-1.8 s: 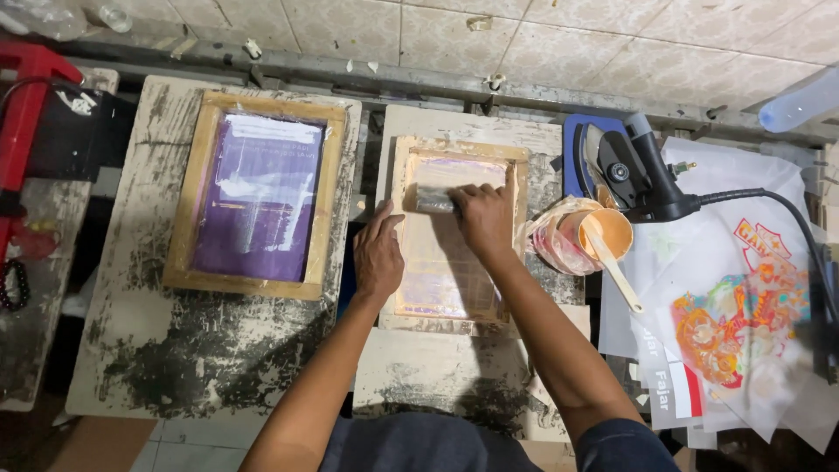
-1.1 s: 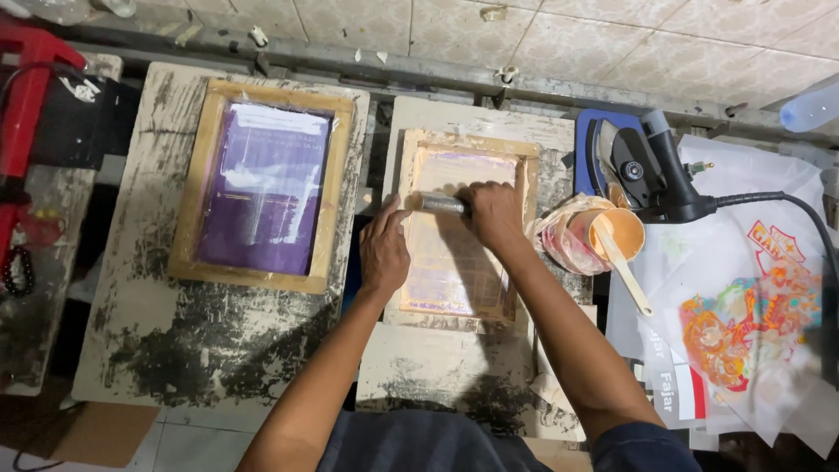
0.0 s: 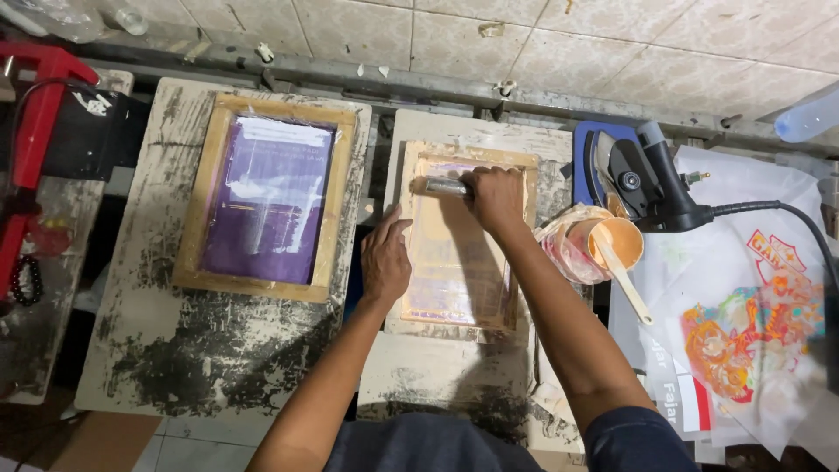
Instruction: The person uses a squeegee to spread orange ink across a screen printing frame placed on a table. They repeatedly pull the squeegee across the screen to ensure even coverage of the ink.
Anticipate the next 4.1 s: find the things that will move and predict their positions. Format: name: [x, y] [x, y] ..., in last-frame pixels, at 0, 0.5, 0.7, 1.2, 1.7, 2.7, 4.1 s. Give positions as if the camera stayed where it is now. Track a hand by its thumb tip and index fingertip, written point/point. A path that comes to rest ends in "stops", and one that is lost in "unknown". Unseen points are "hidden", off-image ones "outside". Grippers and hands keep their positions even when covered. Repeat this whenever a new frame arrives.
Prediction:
small metal-handled squeegee: [451, 187] [452, 264] [451, 205] [453, 198] [445, 259] [455, 193] [447, 213]
right hand: [471, 196]/[468, 190] [473, 277]/[469, 269] [467, 211]/[460, 202] [471, 209]/[468, 200] [466, 270]/[464, 263] [473, 208]/[471, 195] [459, 219]/[459, 217]

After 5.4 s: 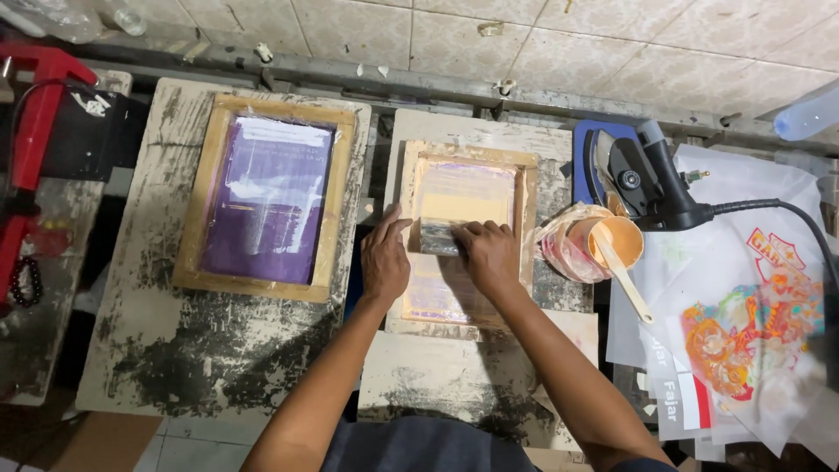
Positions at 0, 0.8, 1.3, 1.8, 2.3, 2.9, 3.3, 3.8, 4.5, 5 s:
small metal-handled squeegee: [444, 237] [451, 213] [451, 205] [454, 248] [449, 239] [448, 250] [444, 229] [446, 190] [445, 233] [448, 200]
right hand: [460, 243]/[456, 238] [469, 228]/[467, 218] [471, 219]/[470, 213] [477, 260]/[474, 254] [467, 250]/[467, 247] [471, 261]/[469, 257] [458, 241]/[455, 231] [467, 198]/[464, 194] [459, 245]/[456, 239] [471, 213]/[469, 208]

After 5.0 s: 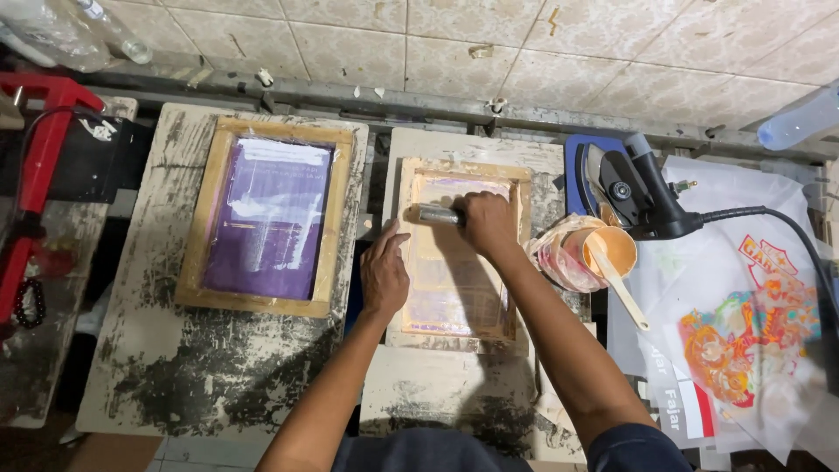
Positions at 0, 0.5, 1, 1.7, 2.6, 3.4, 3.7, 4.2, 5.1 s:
small metal-handled squeegee: [443, 214] [447, 217] [446, 202] [444, 222] [447, 265] [448, 202] [448, 254] [442, 242] [449, 243]
right hand: [466, 226]/[464, 221] [462, 220]/[457, 215] [467, 210]/[466, 208] [463, 230]/[458, 225] [471, 276]/[466, 268] [468, 213]/[469, 211] [471, 267]/[467, 260] [457, 252]/[455, 248] [473, 258]/[470, 251]

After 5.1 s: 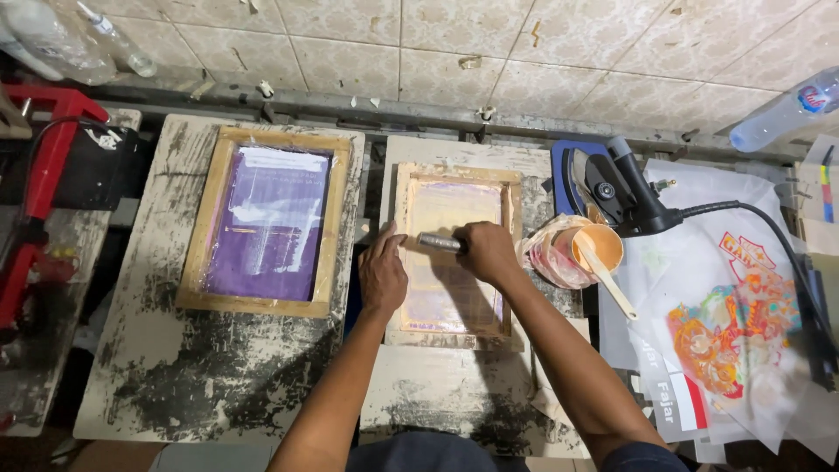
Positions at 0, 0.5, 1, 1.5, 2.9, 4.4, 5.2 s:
small metal-handled squeegee: [443, 243] [443, 250] [440, 252] [435, 240] [441, 263] [440, 220] [440, 222]
right hand: [466, 257]/[463, 250] [465, 259]/[462, 255] [463, 262]/[460, 257] [450, 249]/[446, 240] [462, 271]/[459, 267] [462, 232]/[460, 226] [456, 229]/[453, 223]

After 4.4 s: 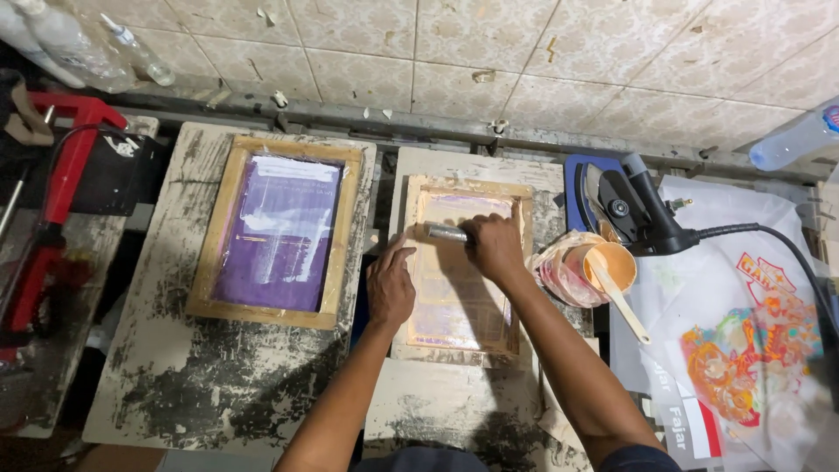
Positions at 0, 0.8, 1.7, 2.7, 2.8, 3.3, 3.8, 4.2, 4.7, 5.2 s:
small metal-handled squeegee: [450, 233] [449, 236] [447, 283] [445, 239] [444, 267] [443, 247] [445, 217] [450, 279] [448, 278] [444, 253]
right hand: [471, 246]/[469, 240] [466, 243]/[462, 238] [469, 296]/[466, 289] [467, 251]/[465, 243] [469, 279]/[467, 273] [456, 257]/[453, 251] [465, 230]/[464, 222] [476, 293]/[474, 287] [468, 287]/[466, 282] [469, 265]/[468, 258]

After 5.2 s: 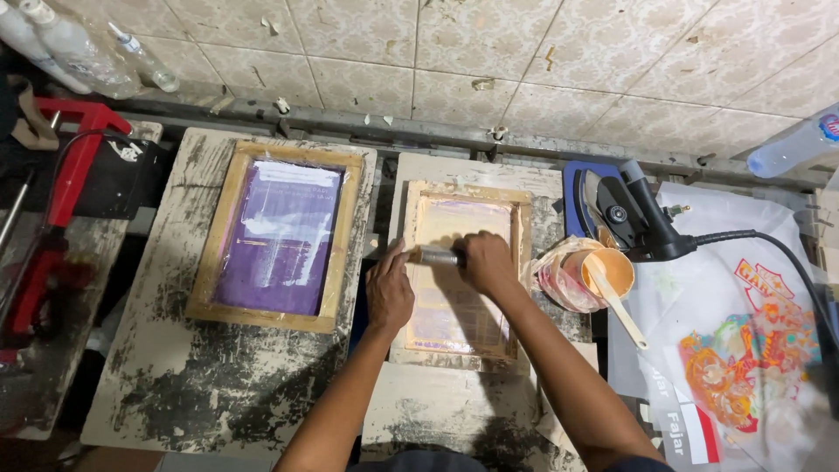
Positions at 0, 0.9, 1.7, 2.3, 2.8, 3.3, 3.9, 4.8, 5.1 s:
small metal-handled squeegee: [443, 257] [449, 239] [447, 236] [447, 218] [447, 259] [447, 264] [448, 285] [448, 216] [447, 285]
right hand: [468, 268]/[467, 262] [470, 252]/[470, 248] [462, 247]/[460, 241] [466, 229]/[466, 224] [472, 275]/[469, 269] [471, 277]/[469, 271] [471, 299]/[470, 293] [468, 230]/[468, 225] [475, 299]/[472, 294]

